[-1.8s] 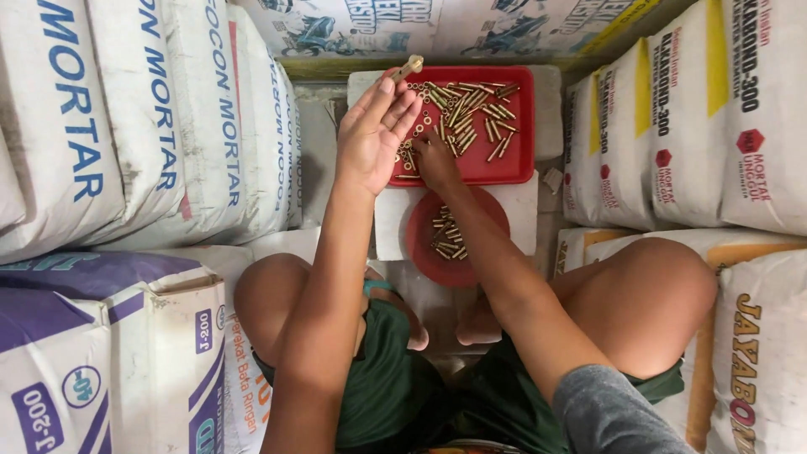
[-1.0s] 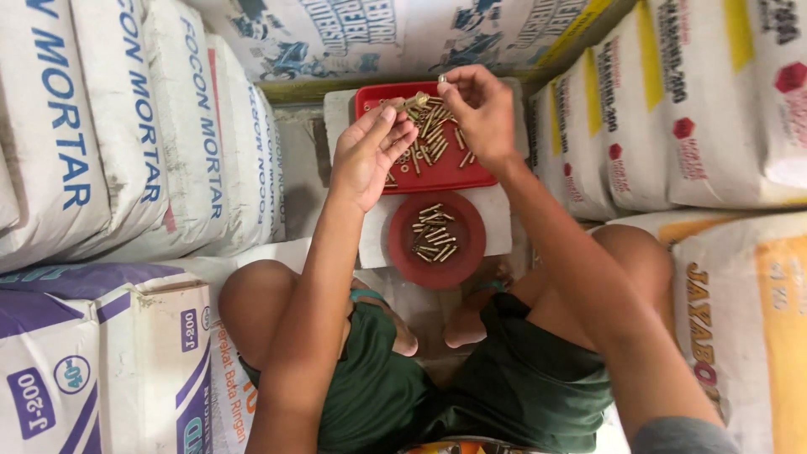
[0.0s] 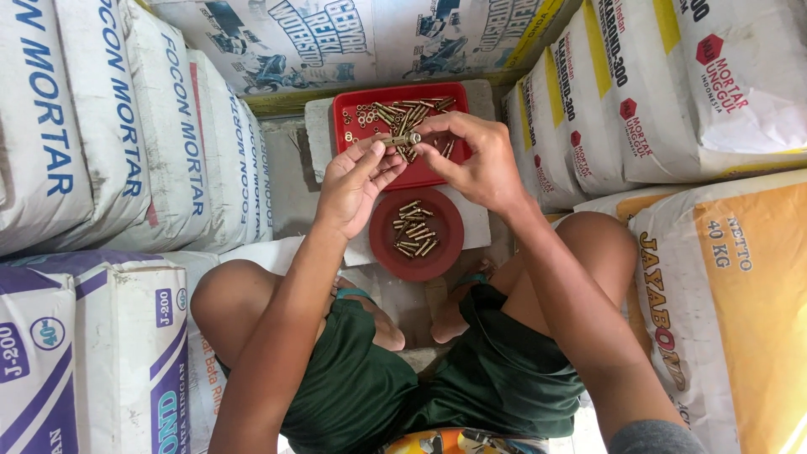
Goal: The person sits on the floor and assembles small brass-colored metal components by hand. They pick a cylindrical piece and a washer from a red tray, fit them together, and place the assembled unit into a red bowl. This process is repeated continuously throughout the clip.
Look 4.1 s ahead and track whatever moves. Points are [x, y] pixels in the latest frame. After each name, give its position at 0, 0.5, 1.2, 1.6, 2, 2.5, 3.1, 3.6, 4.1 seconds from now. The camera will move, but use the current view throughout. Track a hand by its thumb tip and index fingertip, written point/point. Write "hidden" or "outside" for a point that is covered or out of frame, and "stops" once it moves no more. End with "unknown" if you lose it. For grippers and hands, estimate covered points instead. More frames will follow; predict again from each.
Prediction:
right hand: [422, 144]/[420, 131] [426, 143]/[432, 142] [431, 139]/[429, 130] [431, 153]/[430, 135] [430, 145]/[429, 135] [436, 136]/[429, 138] [424, 152]/[427, 144] [429, 149]/[427, 133] [432, 143]/[433, 137]

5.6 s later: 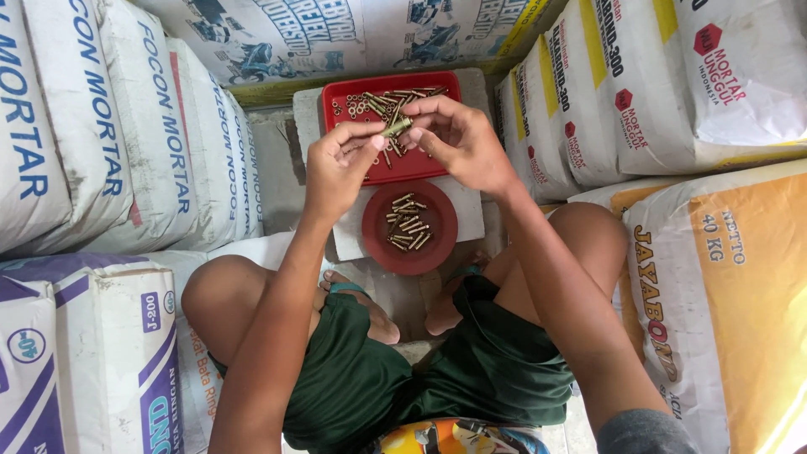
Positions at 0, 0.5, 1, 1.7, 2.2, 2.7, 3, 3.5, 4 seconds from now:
brass sleeve anchor bolt: [396, 127] [398, 131] [396, 131] [396, 143] [405, 219] hidden hidden hidden hidden
left hand: [382, 142]/[383, 125] [387, 145]/[391, 130] [374, 135]/[387, 134] [386, 157]/[388, 152] [398, 230]/[397, 229] [388, 177]/[388, 174] [378, 177]/[381, 171] [382, 138]/[385, 138] [380, 126]/[378, 109]
right hand: [412, 133]/[402, 115] [413, 130]/[408, 124] [420, 133]/[412, 120] [412, 134]/[407, 138] [415, 216]/[415, 217] [409, 160]/[406, 156] [394, 168]/[397, 159] [397, 152]/[391, 144] [405, 136]/[404, 119]

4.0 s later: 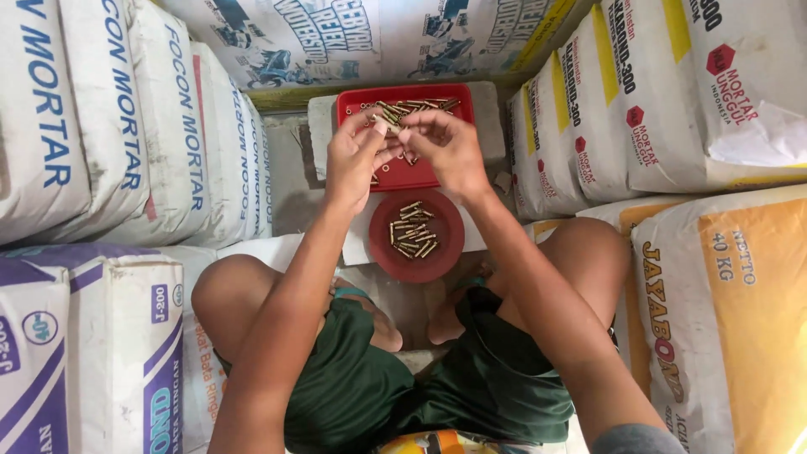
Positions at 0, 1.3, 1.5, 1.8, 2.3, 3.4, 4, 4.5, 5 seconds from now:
brass sleeve anchor bolt: [388, 125] [355, 102] [342, 108] [340, 106] [370, 118] [408, 144] [398, 148] [395, 144] [406, 132]
flat brass washer: hidden hidden hidden hidden [398, 119] [416, 135] [407, 142] [403, 140] [422, 129]
left hand: [382, 126]/[381, 109] [349, 118]/[356, 117] [337, 124]/[346, 117] [331, 121]/[341, 116] [358, 133]/[368, 124] [396, 154]/[415, 148] [385, 139]/[399, 116] [369, 131]/[377, 107] [380, 137]/[390, 113]
right hand: [406, 136]/[405, 120] [381, 97]/[377, 100] [380, 160]/[383, 155] [385, 162]/[388, 159] [392, 124]/[401, 121] [414, 147]/[421, 125] [410, 147]/[410, 130] [403, 145]/[405, 129] [427, 132]/[434, 114]

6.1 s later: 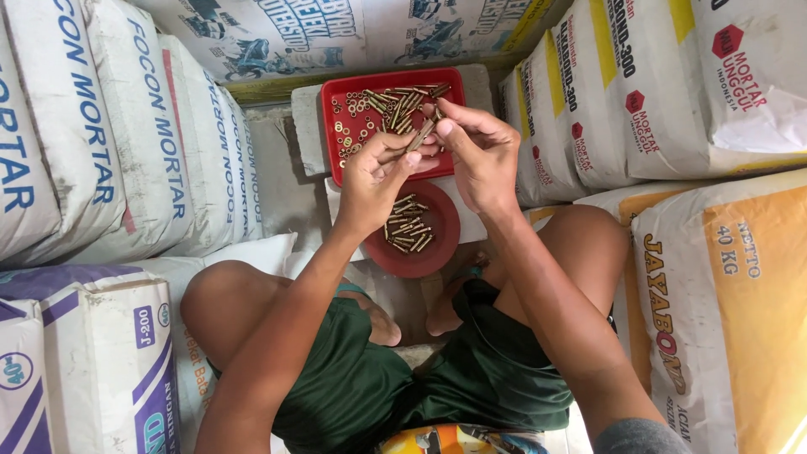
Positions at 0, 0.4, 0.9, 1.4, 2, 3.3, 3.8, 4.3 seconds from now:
brass sleeve anchor bolt: [420, 136] [418, 139] [391, 139] [374, 126] [356, 159] [397, 148] [388, 162] [387, 159]
flat brass washer: [430, 122] [429, 126] [392, 134] [377, 121] [363, 154] [399, 146] [391, 161] [390, 157]
small brass hex nut: hidden hidden hidden hidden hidden [402, 147] [394, 161] [391, 157]
left hand: [416, 152]/[419, 133] [416, 154]/[419, 142] [390, 148]/[405, 139] [368, 126]/[386, 119] [366, 152]/[363, 151] [393, 157]/[400, 158] [380, 164]/[391, 168] [380, 162]/[390, 162]
right hand: [442, 125]/[445, 102] [425, 136]/[431, 112] [387, 146]/[394, 125] [372, 135]/[370, 107] [377, 164]/[371, 155] [409, 152]/[404, 140] [403, 165]/[393, 156] [397, 163]/[393, 152]

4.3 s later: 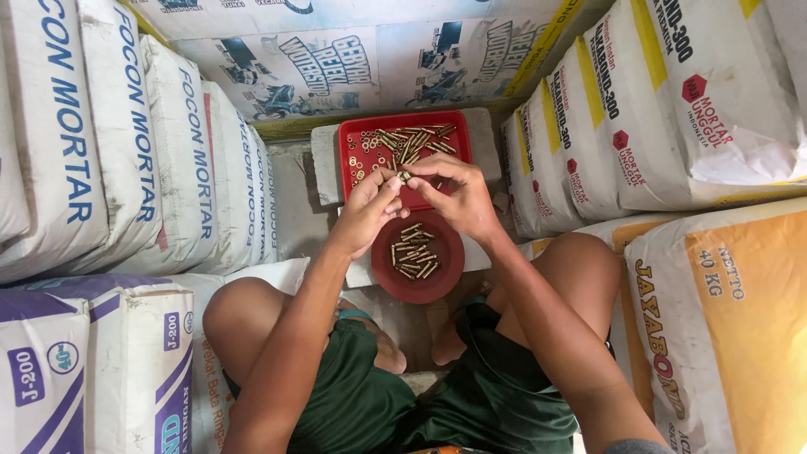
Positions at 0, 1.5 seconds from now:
left hand: [394, 181]/[403, 181] [414, 189]/[411, 178]
right hand: [410, 181]/[406, 171] [424, 182]/[422, 184]

